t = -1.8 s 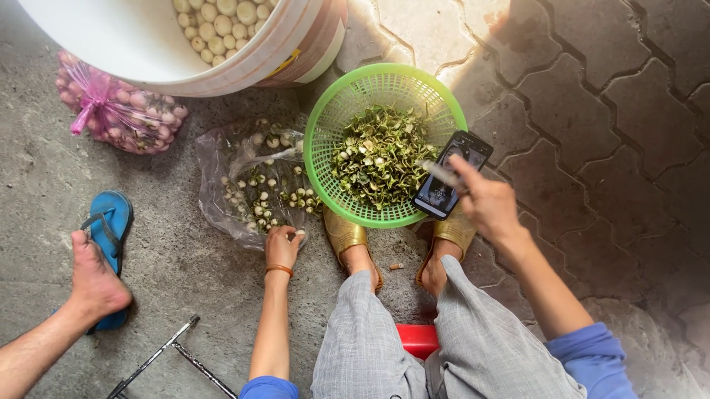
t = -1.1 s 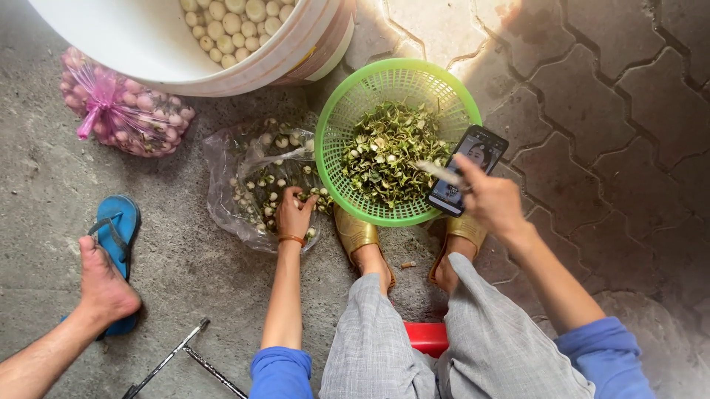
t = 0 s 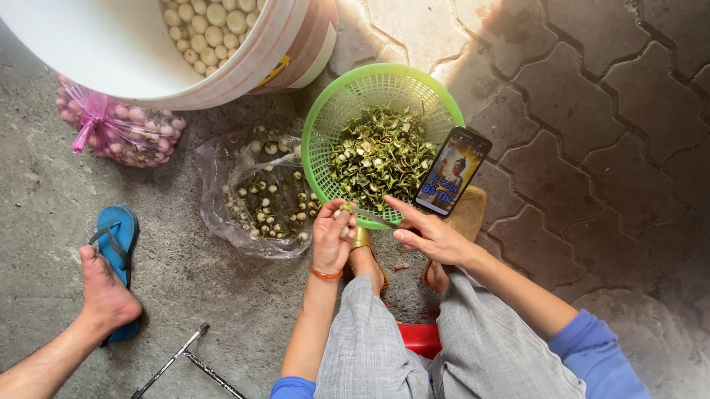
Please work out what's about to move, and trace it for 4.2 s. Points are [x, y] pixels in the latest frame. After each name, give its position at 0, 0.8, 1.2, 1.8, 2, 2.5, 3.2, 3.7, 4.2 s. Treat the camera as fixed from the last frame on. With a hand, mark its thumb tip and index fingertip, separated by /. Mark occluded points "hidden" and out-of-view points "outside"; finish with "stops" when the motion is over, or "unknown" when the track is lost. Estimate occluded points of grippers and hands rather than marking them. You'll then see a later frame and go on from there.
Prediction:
small kitchen knife: [397, 225] [372, 229] [390, 215] [391, 228] [394, 204] [387, 223] [393, 215] [379, 215] [375, 221]
handful of small white eggplants: [346, 216] [372, 230] [372, 230] [361, 230] [360, 223] [357, 224] [283, 182] [352, 210] [356, 221]
left hand: [348, 213]/[344, 199] [371, 229]/[368, 218] [373, 226]/[376, 212] [361, 223]/[361, 212] [363, 220]/[362, 206] [362, 223]/[360, 211] [295, 177]/[287, 171] [366, 211]/[362, 203] [369, 217]/[368, 204]
right hand: [397, 229]/[386, 195] [373, 238]/[365, 220] [399, 211]/[384, 206] [379, 221]/[363, 206] [389, 202]/[378, 177] [387, 219]/[369, 201] [377, 210]/[367, 187] [375, 224]/[360, 195] [378, 231]/[367, 206]

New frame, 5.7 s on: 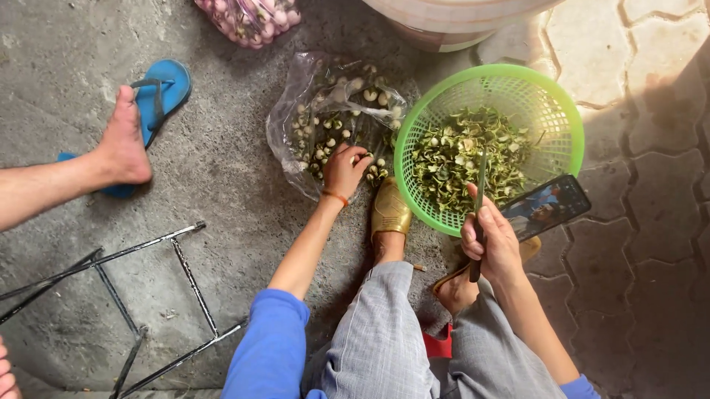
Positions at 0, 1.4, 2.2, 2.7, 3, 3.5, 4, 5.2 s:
small kitchen knife: [478, 213] [441, 233] [464, 222] [496, 216] [558, 207] [556, 208] [459, 229] [447, 234]
handful of small white eggplants: [355, 161] [405, 217] [422, 217] [314, 159] [311, 162] [342, 177] [418, 219] [418, 226]
left hand: [372, 160]/[365, 154] [422, 216]/[422, 199] [431, 213]/[440, 199] [323, 159]/[320, 149] [320, 164]/[318, 155] [352, 174]/[348, 160] [432, 206]/[439, 196] [437, 231]/[439, 222]
right hand: [482, 211]/[471, 185] [440, 235]/[433, 196] [471, 227]/[465, 188] [489, 229]/[497, 201] [562, 218]/[569, 193] [556, 219]/[566, 189] [464, 239]/[466, 199] [450, 236]/[445, 222]

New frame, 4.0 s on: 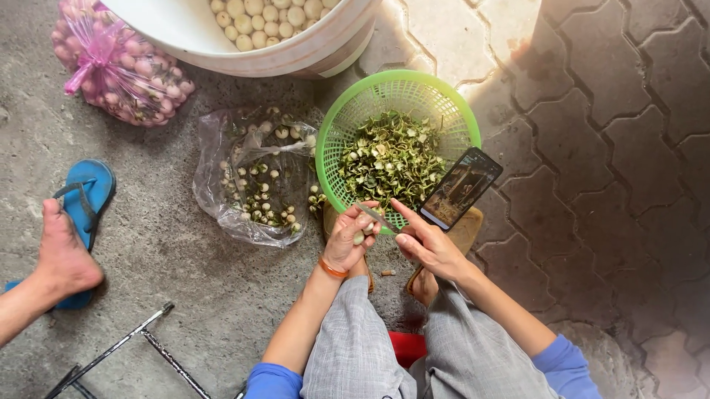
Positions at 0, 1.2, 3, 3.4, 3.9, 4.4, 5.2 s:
small kitchen knife: [395, 229] [391, 236] [423, 248] [413, 223] [403, 222] [400, 223] [364, 238]
clear plastic bag of small eggplants: [256, 174] [256, 174] [256, 174] [265, 170] [253, 190] stops
left hand: [371, 215]/[375, 203] [381, 236]/[381, 227] unknown
right hand: [402, 237]/[392, 200] [394, 237]/[386, 226] [407, 228]/[402, 194] [409, 220]/[396, 203] [399, 217]/[394, 191] [394, 221]/[390, 196] [364, 248]/[352, 215]

